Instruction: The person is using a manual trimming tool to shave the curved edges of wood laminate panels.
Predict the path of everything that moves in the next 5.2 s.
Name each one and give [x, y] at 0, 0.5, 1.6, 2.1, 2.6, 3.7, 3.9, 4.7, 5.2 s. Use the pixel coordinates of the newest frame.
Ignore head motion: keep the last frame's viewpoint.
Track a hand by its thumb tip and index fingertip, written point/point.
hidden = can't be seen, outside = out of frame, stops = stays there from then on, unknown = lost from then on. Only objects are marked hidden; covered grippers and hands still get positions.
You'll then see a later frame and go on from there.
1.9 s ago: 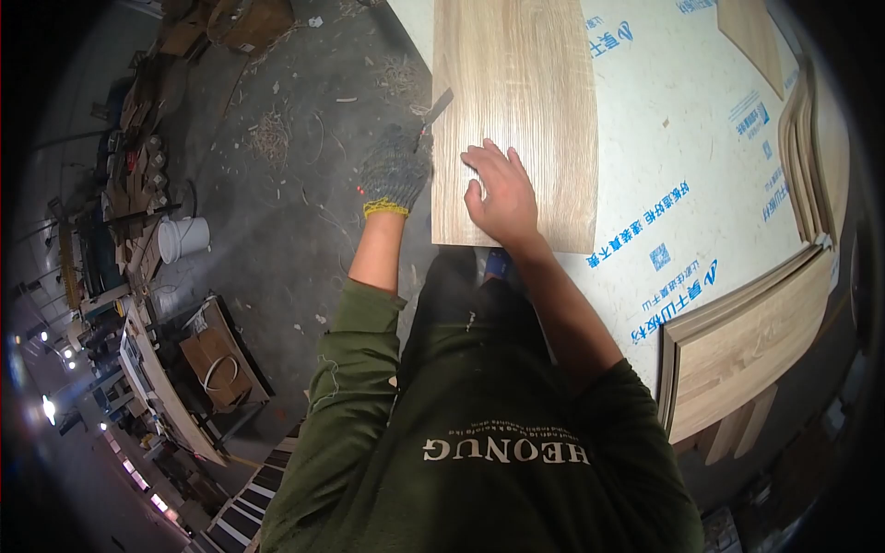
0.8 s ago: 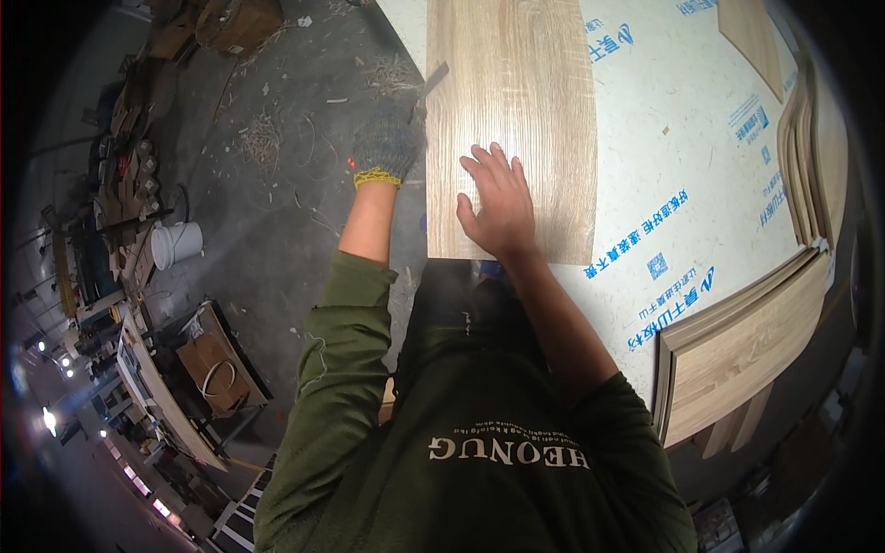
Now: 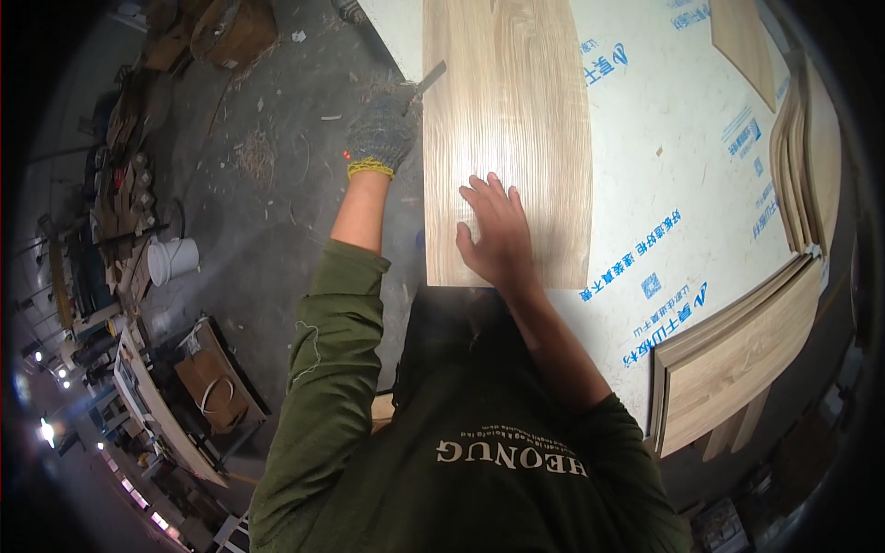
wood laminate panel with rounded corner: [506, 122] [505, 110] [506, 109] [487, 106] [546, 105] [513, 129] [514, 122] [506, 110] [521, 132]
orange and black utility knife: [409, 97] [412, 72] [410, 27] [381, 18] [444, 41] [385, 113] [389, 106] [401, 108] [391, 123]
left hand: [416, 103]/[408, 89] [422, 78]/[413, 64] [415, 32]/[413, 22] [402, 15]/[408, 8] [435, 43]/[436, 43] [393, 110]/[388, 108] [395, 105]/[391, 104] [407, 112]/[404, 107] [389, 119]/[390, 116]
right hand: [468, 225]/[466, 191] [475, 230]/[475, 195] [488, 237]/[487, 199] [462, 251]/[476, 200] [515, 283]/[520, 223] [547, 100]/[578, 81] [552, 97]/[581, 78] [546, 109]/[575, 93] [568, 119]/[589, 102]

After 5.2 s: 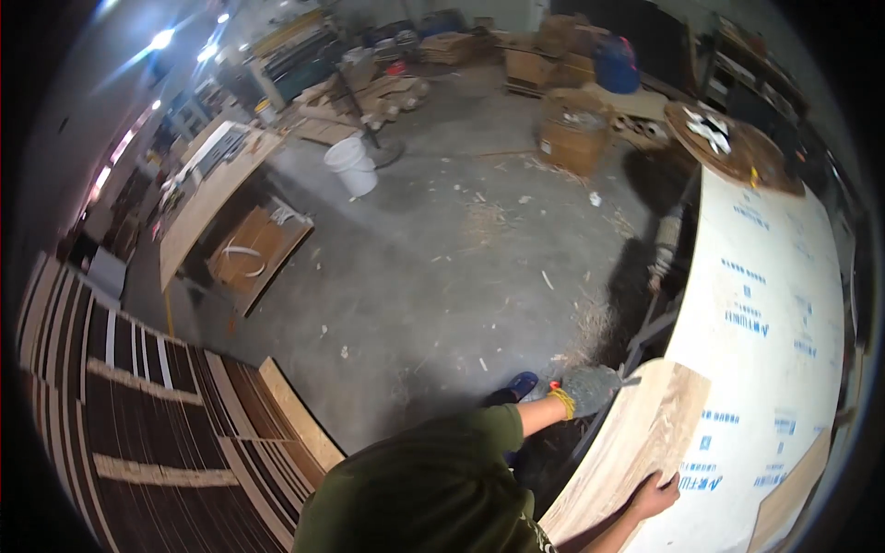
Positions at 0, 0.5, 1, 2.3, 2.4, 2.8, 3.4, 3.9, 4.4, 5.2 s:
wood laminate panel with rounded corner: [633, 451] [617, 448] [614, 444] [621, 439] [621, 439] [621, 439] [625, 437] [627, 438] [630, 439] [636, 462]
orange and black utility knife: [606, 386] [592, 365] [595, 363] [628, 332] [630, 331] [651, 334] [666, 336] [683, 337] [551, 327] [566, 320]
left hand: [610, 385]/[609, 380] [582, 375]/[593, 360] [590, 370]/[594, 356] [626, 336]/[634, 329] [629, 333]/[636, 327] [651, 336]/[661, 334] [666, 341]/[674, 337] [686, 342]/[689, 336] [550, 298]/[550, 288] [579, 339]/[581, 330]
right hand: [661, 471]/[678, 471] [673, 428]/[682, 434] [670, 429]/[680, 434] stops

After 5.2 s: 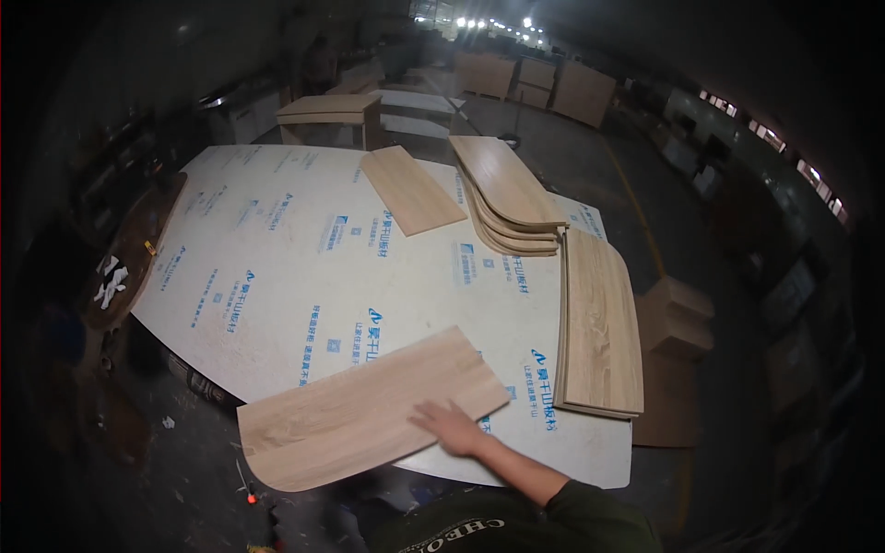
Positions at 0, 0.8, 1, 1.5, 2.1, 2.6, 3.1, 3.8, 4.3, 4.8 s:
wood laminate panel with rounded corner: [371, 412] [369, 400] [369, 400] [364, 406] [368, 409] [371, 411] [366, 413] [382, 395] [357, 385] [354, 381]
orange and black utility knife: [253, 503] [314, 492] [323, 496] outside [242, 446] [258, 436] [245, 439] [288, 487] [281, 451] [312, 475]
left hand: [265, 492]/[260, 486] [334, 502]/[331, 487] [345, 504]/[337, 476] outside [249, 434]/[244, 417] [265, 429]/[267, 415] [254, 426]/[256, 411] [312, 489]/[310, 483] [307, 438]/[305, 445] [300, 451]/[286, 441]
right hand: [442, 441]/[408, 423] [320, 482]/[305, 471] [330, 462]/[323, 460] [294, 433]/[293, 393] unknown

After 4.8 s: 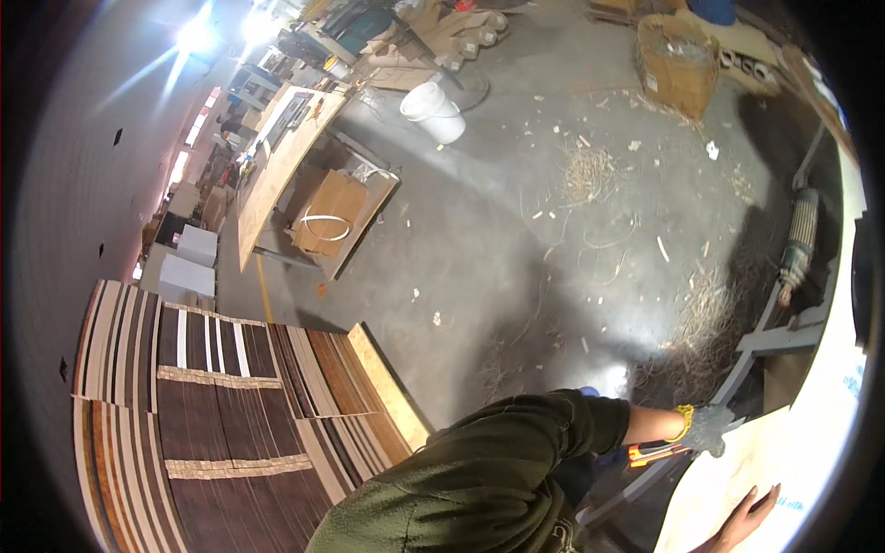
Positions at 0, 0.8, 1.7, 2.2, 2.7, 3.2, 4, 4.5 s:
wood laminate panel with rounded corner: [733, 505] outside outside stops
orange and black utility knife: [684, 442] [680, 465] [664, 486] [666, 485] [672, 478] [676, 469] [667, 481] [660, 484]
left hand: [715, 456]/[730, 419] [703, 482]/[734, 457] [639, 484]/[672, 465] [634, 485]/[666, 470] [628, 478]/[668, 473] [621, 478]/[663, 472] [642, 489]/[679, 474] [627, 479]/[652, 448]
right hand: [760, 489]/[772, 490] [700, 552]/[714, 552] [703, 517]/[732, 502] [701, 516]/[716, 514] [705, 516]/[717, 513] [706, 515]/[719, 514] [693, 525]/[711, 522] [689, 524]/[700, 529]

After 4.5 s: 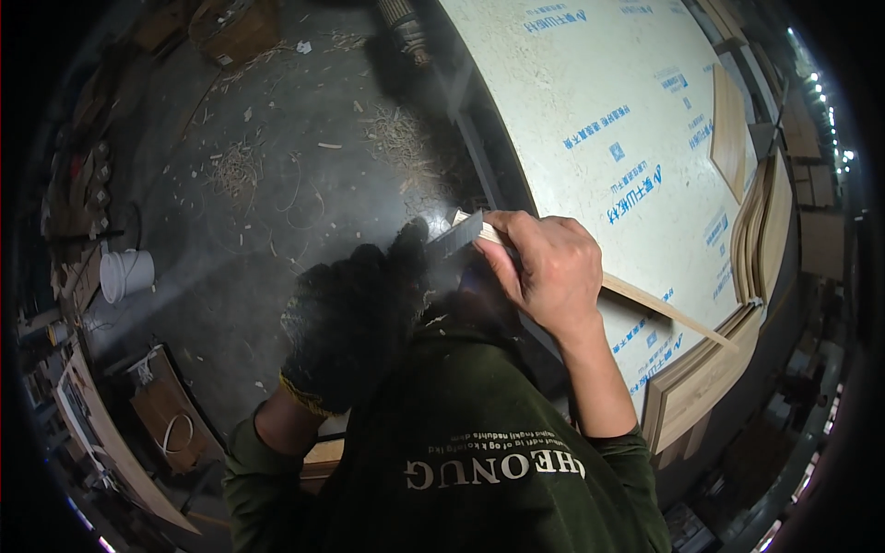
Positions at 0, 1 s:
left hand: [387, 291]/[374, 257] [395, 285]/[401, 243]

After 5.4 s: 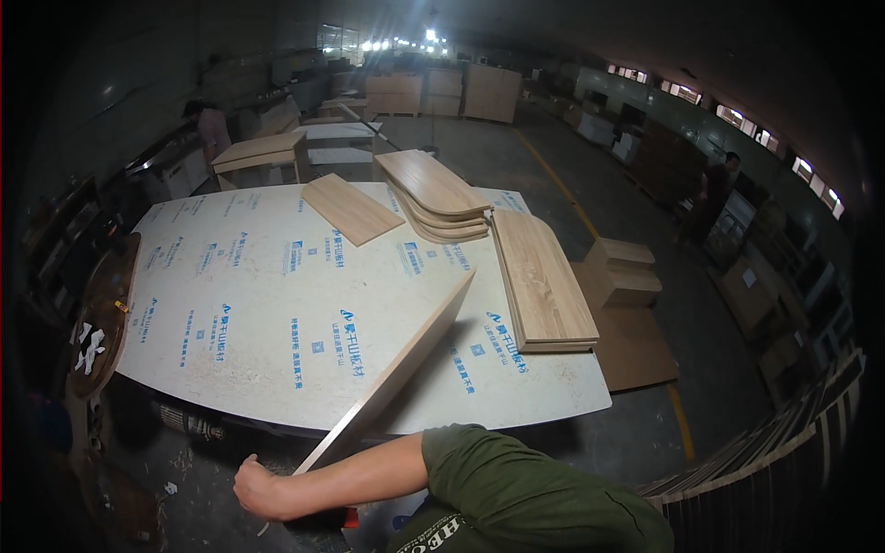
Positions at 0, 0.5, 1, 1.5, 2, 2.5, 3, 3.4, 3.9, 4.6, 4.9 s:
wood laminate panel with rounded corner: [394, 376] [407, 377] [360, 392] [319, 425] [323, 424] [323, 424] [337, 420] [335, 420] [336, 420] [340, 418] [342, 415]
orange and black utility knife: hidden hidden [289, 460] outside outside outside [319, 500] [299, 484] [283, 478] [318, 479] [340, 520]
right hand: [257, 505]/[257, 495] [261, 495]/[260, 487] [335, 384]/[343, 361] [293, 366]/[295, 361] [313, 474]/[289, 468] [329, 400]/[335, 398] [353, 410]/[342, 377] stops

